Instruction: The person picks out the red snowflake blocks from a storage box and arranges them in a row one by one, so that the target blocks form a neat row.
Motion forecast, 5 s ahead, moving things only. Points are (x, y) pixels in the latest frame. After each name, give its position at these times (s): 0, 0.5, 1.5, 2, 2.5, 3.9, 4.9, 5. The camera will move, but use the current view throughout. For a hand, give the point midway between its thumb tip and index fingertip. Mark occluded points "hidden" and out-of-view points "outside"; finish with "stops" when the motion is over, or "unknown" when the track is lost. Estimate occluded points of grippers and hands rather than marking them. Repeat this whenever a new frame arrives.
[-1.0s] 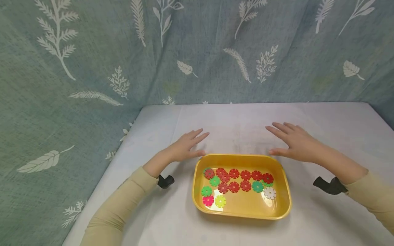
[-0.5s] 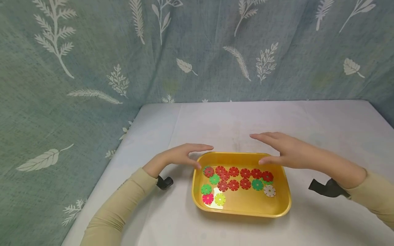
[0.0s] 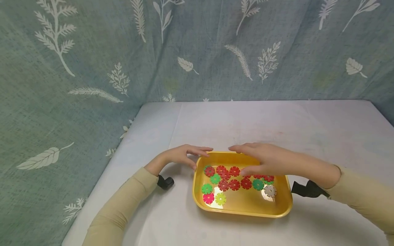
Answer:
red snowflake block: (210, 171) (210, 171) (210, 171) (210, 176) (213, 177) (242, 131) (278, 111) (280, 111)
right hand: (226, 161) (213, 168) (203, 173) (201, 179) (202, 181) (233, 133) (269, 111) (271, 110)

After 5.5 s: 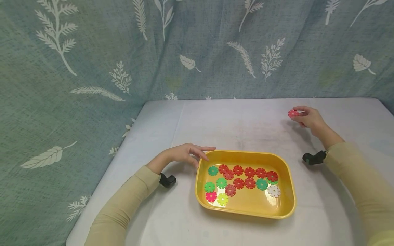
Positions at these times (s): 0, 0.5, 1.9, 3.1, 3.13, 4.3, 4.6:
red snowflake block: (293, 113) (302, 121) (304, 125) stops
right hand: (284, 113) (293, 121) (290, 114) (239, 148) (238, 149) (220, 187) (223, 192)

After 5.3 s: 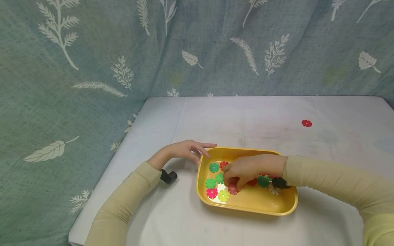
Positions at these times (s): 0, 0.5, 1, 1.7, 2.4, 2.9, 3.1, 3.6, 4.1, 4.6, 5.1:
red snowflake block: (233, 189) (234, 193) (233, 192) (232, 180) (234, 155) (245, 135) (252, 125) (275, 109) (287, 108) (293, 112) (292, 118)
right hand: (226, 189) (226, 193) (226, 191) (223, 177) (227, 154) (238, 134) (245, 124) (268, 108) (280, 106) (286, 109) (285, 116)

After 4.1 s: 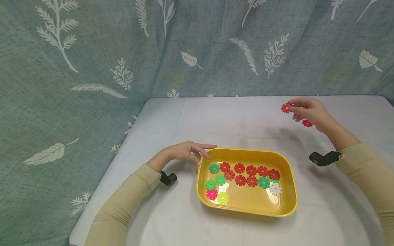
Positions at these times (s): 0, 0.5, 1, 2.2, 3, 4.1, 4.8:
red snowflake block: (287, 108) (293, 112) (292, 118) (291, 123) stops
right hand: (280, 106) (286, 109) (285, 116) (284, 124) (284, 108) (232, 154) (220, 172)

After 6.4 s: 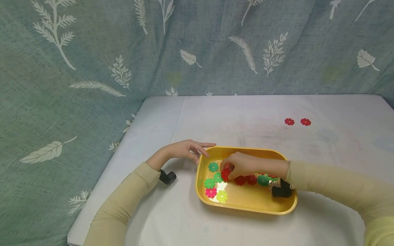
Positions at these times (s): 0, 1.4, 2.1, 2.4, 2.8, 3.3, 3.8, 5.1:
red snowflake block: (226, 175) (253, 120) (271, 111) (275, 112) (275, 116) (274, 120) stops
right hand: (218, 175) (244, 121) (263, 110) (267, 112) (267, 116) (267, 120) (266, 123) (265, 107)

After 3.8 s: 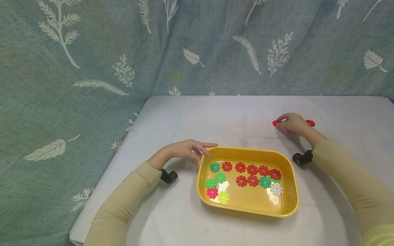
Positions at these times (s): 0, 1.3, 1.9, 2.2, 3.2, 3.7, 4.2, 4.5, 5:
red snowflake block: (227, 167) (227, 167) (227, 167) (227, 167) (227, 167) (228, 173) (229, 178) stops
right hand: (269, 124) (269, 107) (236, 144) (225, 156) (220, 170) (219, 175) (221, 182) (220, 184) (220, 181)

